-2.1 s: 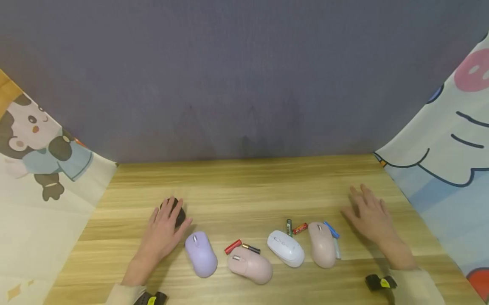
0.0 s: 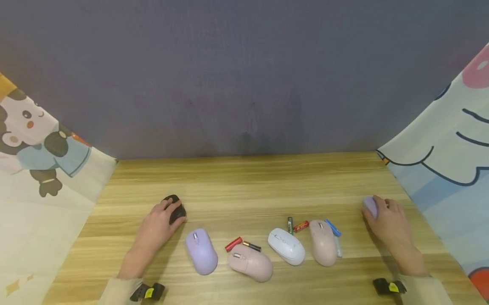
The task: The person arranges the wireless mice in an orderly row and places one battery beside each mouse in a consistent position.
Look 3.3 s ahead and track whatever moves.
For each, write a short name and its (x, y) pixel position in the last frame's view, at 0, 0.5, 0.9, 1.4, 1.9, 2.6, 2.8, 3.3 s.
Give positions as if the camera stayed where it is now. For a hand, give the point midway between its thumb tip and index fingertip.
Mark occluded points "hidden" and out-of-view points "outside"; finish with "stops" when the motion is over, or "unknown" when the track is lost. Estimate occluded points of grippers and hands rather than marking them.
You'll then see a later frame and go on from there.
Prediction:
purple wireless mouse: (374, 210) (374, 210) (374, 210) (372, 207) (366, 202) (353, 194) (350, 192) (339, 187)
right hand: (376, 205) (376, 205) (376, 205) (373, 202) (367, 196) (354, 188) (350, 187) (340, 181)

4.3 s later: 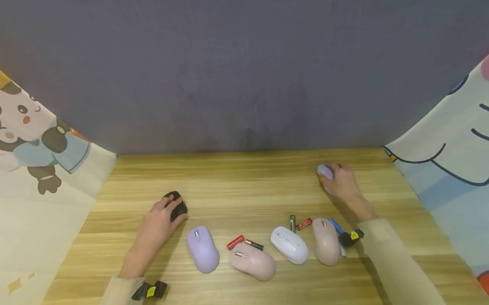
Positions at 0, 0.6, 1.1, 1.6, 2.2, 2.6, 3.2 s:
purple wireless mouse: (328, 178) (319, 172) (315, 170) stops
right hand: (328, 170) (318, 162) (315, 160) stops

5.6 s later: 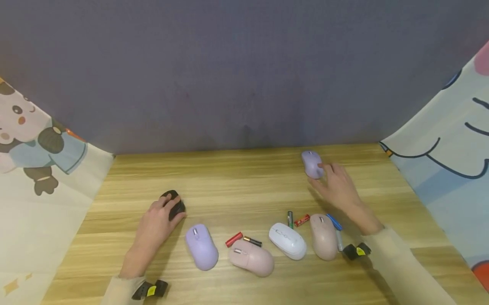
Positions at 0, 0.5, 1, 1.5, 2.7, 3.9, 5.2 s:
pink wireless mouse: (324, 236) (324, 236) (324, 236) (324, 236) (324, 236) (323, 236) (326, 216)
right hand: (319, 173) (320, 181) (318, 191) (317, 199) (316, 219) (316, 227) (321, 205)

